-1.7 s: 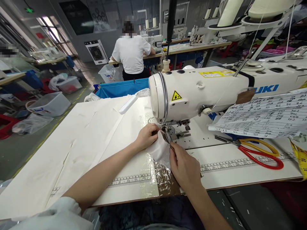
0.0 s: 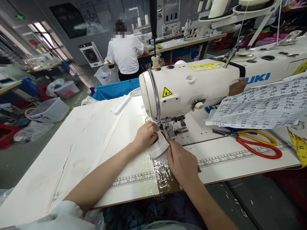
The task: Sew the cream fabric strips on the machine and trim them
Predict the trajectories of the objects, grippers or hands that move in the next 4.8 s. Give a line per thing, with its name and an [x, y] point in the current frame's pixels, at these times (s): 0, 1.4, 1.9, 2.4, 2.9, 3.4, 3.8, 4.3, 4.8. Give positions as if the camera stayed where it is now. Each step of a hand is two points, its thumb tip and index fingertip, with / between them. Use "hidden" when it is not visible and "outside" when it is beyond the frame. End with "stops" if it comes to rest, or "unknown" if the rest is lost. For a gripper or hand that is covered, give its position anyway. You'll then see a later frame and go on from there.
wooden-handled awl: [168, 142] [187, 192] [183, 184] [183, 176] [178, 169] [173, 158] [172, 158] [188, 164] [190, 165]
cream fabric strip: [159, 146] [170, 172] [169, 170] [170, 168] [168, 163] [165, 156] [164, 154] [167, 150] [158, 136]
left hand: [156, 131]/[159, 132] [160, 147]/[164, 137] [161, 147]/[164, 135] [162, 148]/[164, 136] [163, 151]/[166, 138] [159, 143]/[162, 135] [163, 147]/[164, 139] [165, 152]/[165, 141] [164, 153]/[166, 143]
right hand: [170, 147]/[168, 140] [190, 199]/[181, 185] [187, 191]/[179, 179] [186, 181]/[179, 170] [181, 174]/[175, 165] [176, 163]/[170, 156] [175, 163]/[169, 156] [184, 166]/[180, 161] [183, 164]/[182, 161]

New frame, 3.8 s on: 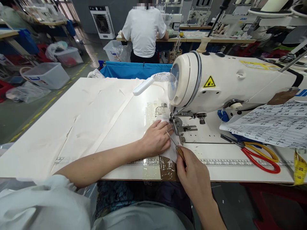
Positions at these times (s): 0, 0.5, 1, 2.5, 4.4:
wooden-handled awl: [179, 151] [195, 160] [197, 161] [171, 140] [143, 143]
cream fabric strip: [171, 146] [174, 142] [167, 127] [161, 114] [159, 112]
left hand: [171, 139]/[172, 131] [172, 144]/[174, 133] [172, 144]/[174, 136] [169, 133]/[170, 129] [106, 141]/[110, 143]
right hand: [182, 156]/[177, 149] [191, 160]/[186, 155] [191, 159]/[187, 156] [172, 145]/[170, 139] [129, 133]/[132, 125]

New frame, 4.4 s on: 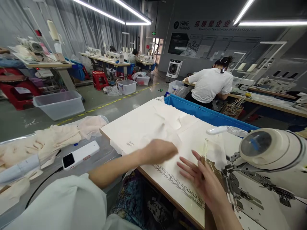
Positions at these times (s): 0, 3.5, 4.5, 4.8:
wooden-handled awl: [202, 174] outside outside outside
cream fabric strip: [168, 134] outside [226, 223] [225, 217]
left hand: [172, 152]/[171, 154] [226, 196]/[226, 188] [224, 190]/[225, 182] [223, 186]/[224, 177]
right hand: [197, 158]/[191, 152] outside outside outside

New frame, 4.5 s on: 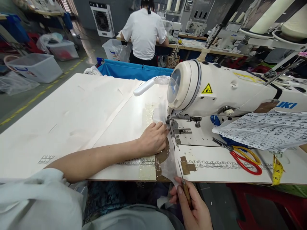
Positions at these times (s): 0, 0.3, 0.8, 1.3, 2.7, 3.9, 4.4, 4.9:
wooden-handled awl: [186, 189] [185, 191] [183, 182] [183, 171] [176, 141] [183, 164] [187, 174] [191, 185]
cream fabric strip: [171, 163] [170, 160] [169, 155] [171, 152] [167, 139] [173, 151] [176, 169] [178, 175]
left hand: [167, 140]/[168, 131] [166, 137]/[167, 128] [167, 142]/[169, 134] [167, 140]/[167, 131] [167, 124]/[166, 127] [165, 130]/[167, 131] [165, 137]/[168, 133] [161, 135]/[169, 131]
right hand: [178, 189]/[173, 179] [178, 189]/[172, 179] [177, 181]/[170, 172] [176, 168]/[170, 164] [178, 143]/[174, 137] [180, 164]/[177, 158] unknown

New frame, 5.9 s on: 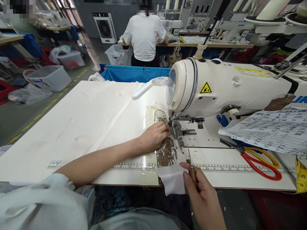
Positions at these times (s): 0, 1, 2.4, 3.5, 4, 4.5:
wooden-handled awl: [192, 173] [184, 152] [178, 144] stops
cream fabric strip: [174, 174] [170, 162] [166, 145] [165, 144] stops
left hand: [165, 134]/[171, 134] [167, 133]/[169, 132] [166, 126]/[166, 130] stops
right hand: [185, 171]/[181, 163] [178, 151]/[175, 147] [181, 146]/[176, 141] stops

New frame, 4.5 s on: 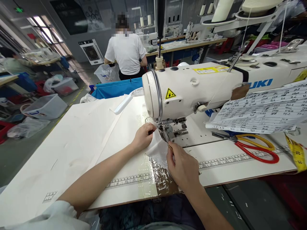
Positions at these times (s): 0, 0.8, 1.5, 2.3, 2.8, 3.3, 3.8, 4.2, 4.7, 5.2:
wooden-handled awl: [169, 146] [169, 144] [183, 185] [177, 169] [173, 163] [170, 160] [169, 157] [172, 163] [188, 171] [190, 172]
cream fabric strip: [158, 148] [158, 146] [168, 172] [168, 170] [168, 169] [166, 161] [159, 155] [164, 155] [166, 148] [158, 136]
left hand: [158, 131]/[157, 134] [157, 131]/[156, 134] [159, 143]/[164, 139] [160, 147]/[164, 137] [162, 151]/[165, 140] [162, 151]/[165, 140] [154, 140]/[160, 134] [163, 151]/[164, 140] [162, 153]/[165, 141] [164, 154]/[166, 143]
right hand: [171, 148]/[168, 143] [170, 148]/[168, 143] [182, 184]/[178, 177] [180, 175]/[175, 166] [177, 168]/[172, 161] [174, 164]/[169, 158] [169, 160]/[165, 155] [173, 165]/[169, 160] [187, 174]/[182, 164] [186, 173]/[182, 164]

